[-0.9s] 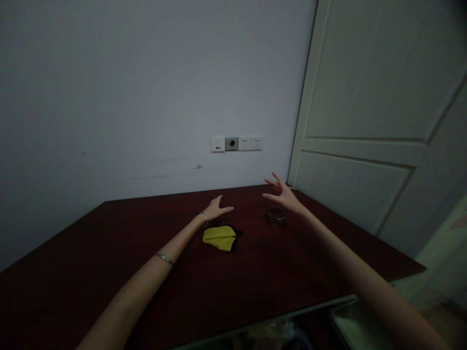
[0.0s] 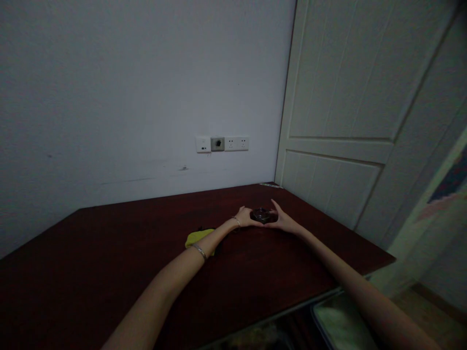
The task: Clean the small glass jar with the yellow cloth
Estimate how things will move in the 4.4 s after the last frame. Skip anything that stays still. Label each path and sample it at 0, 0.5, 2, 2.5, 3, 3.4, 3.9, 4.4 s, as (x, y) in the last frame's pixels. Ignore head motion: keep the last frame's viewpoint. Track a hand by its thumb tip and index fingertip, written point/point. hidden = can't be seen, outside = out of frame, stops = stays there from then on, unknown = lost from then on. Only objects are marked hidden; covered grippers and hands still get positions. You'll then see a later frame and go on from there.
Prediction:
small glass jar: (263, 216) (263, 215) (144, 235) (144, 240) stops
left hand: (263, 227)/(257, 219) (262, 224)/(257, 217) (137, 247)/(143, 234) (137, 252)/(144, 238) (137, 254)/(144, 238) (134, 234)/(133, 220) (193, 245)/(192, 238) (195, 245)/(195, 235)
right hand: (265, 225)/(273, 199) (265, 225)/(272, 200) (142, 249)/(160, 212) (141, 255)/(158, 215) (142, 256)/(156, 218) (163, 258)/(159, 229) (211, 243)/(205, 236) (208, 238)/(202, 234)

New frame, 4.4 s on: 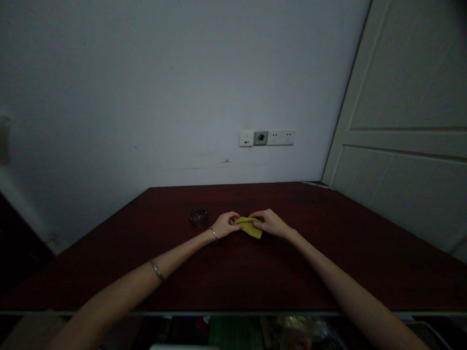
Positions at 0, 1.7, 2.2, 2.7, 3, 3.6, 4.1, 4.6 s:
yellow cloth: (250, 227) (182, 240) stops
left hand: (243, 227)/(241, 219) (180, 227)/(182, 221) (239, 215)/(237, 203) (248, 217)/(242, 209) (247, 218)/(243, 211) (246, 218)/(244, 210) (223, 204)/(226, 199) (153, 236)/(163, 229)
right hand: (255, 223)/(248, 219) (211, 237)/(209, 227) (248, 217)/(247, 212) (251, 217)/(249, 212) (250, 220)/(247, 214) (249, 220)/(247, 213) (230, 231)/(225, 224) (204, 242)/(200, 231)

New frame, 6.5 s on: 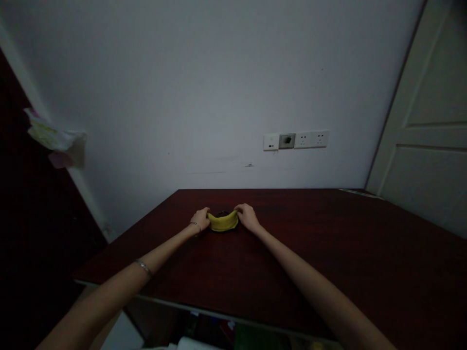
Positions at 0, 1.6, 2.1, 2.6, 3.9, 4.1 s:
small glass jar: (223, 216) (258, 208) (283, 218) (284, 225) (283, 230) (283, 230)
yellow cloth: (223, 223) (259, 214) (282, 228) (283, 235) (282, 238) (280, 238)
left hand: (207, 219)/(211, 211) (245, 198)/(252, 204) (266, 206)/(271, 212) (269, 212)/(273, 219) (261, 210)/(263, 216) (257, 208)/(260, 212)
right hand: (239, 213)/(233, 210) (268, 200)/(261, 199) (291, 214)/(282, 209) (290, 220)/(282, 216) (288, 226)/(283, 218) (289, 234)/(286, 226)

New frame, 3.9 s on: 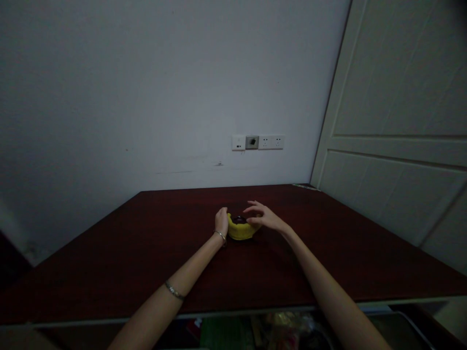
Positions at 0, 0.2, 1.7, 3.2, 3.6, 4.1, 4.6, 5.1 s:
yellow cloth: (241, 231) (240, 231) (247, 208) (257, 205) (253, 207) (251, 207) (248, 208) (238, 219)
left hand: (226, 208)/(228, 214) (222, 206)/(225, 210) (245, 211)/(243, 202) (240, 245)/(234, 215) (243, 241)/(238, 217) (246, 236)/(238, 220) (244, 235)/(238, 218) (245, 234)/(238, 214)
right hand: (249, 220)/(245, 213) (249, 227)/(247, 220) (250, 202)/(250, 200) (257, 202)/(257, 201) (253, 205)/(254, 201) (251, 203)/(252, 200) (251, 210)/(245, 201) (247, 223)/(235, 219)

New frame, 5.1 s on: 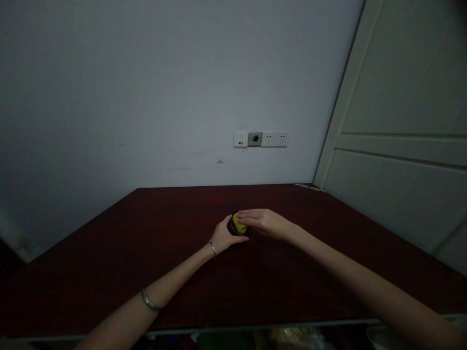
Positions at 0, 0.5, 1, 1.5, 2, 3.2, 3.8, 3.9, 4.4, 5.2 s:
yellow cloth: (240, 223) (241, 227) (240, 226) (241, 228) (242, 228) (249, 213) (245, 219) (245, 219) (241, 225) (241, 213)
left hand: (247, 239)/(239, 216) (248, 242)/(238, 216) (246, 238)/(236, 216) (245, 236)/(238, 217) (245, 237)/(239, 219) (244, 234)/(238, 216) (246, 240)/(240, 216) (246, 240)/(240, 216) (246, 236)/(237, 213) (242, 230)/(233, 208)
right hand: (250, 227)/(237, 223) (248, 232)/(237, 229) (245, 231)/(239, 231) (251, 233)/(236, 230) (249, 235)/(243, 232) (261, 218)/(244, 211) (251, 230)/(241, 233) (252, 230)/(241, 234) (254, 232)/(244, 230) (250, 210)/(240, 212)

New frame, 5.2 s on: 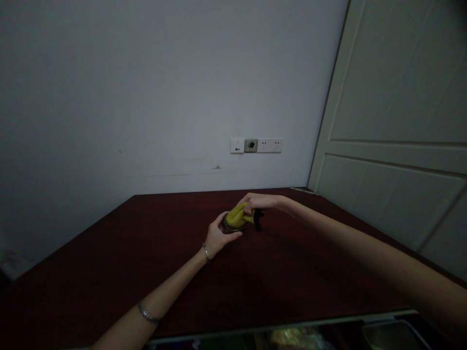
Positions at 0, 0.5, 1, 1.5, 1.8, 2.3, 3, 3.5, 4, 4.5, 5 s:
small glass jar: (230, 225) (233, 229) (236, 231) (233, 227) (233, 220) (229, 220) (241, 225) (240, 233) (232, 229) stops
yellow cloth: (239, 217) (244, 224) (243, 232) (243, 225) (256, 196) (245, 214) (251, 212) (246, 214) (240, 220) (239, 224) (236, 220)
left hand: (241, 234)/(232, 213) (243, 239)/(235, 215) (247, 244)/(238, 217) (244, 239)/(235, 215) (242, 232)/(230, 210) (238, 225)/(226, 210) (243, 238)/(236, 217) (246, 247)/(237, 218) (240, 239)/(231, 215) stops
right hand: (248, 213)/(238, 216) (257, 231)/(232, 232) (252, 239)/(244, 234) (247, 230)/(245, 233) (259, 199)/(249, 193) (244, 217)/(241, 210) (251, 219)/(247, 218) (248, 220)/(241, 213) (245, 228)/(233, 217) (249, 231)/(232, 230) (242, 226)/(230, 228)

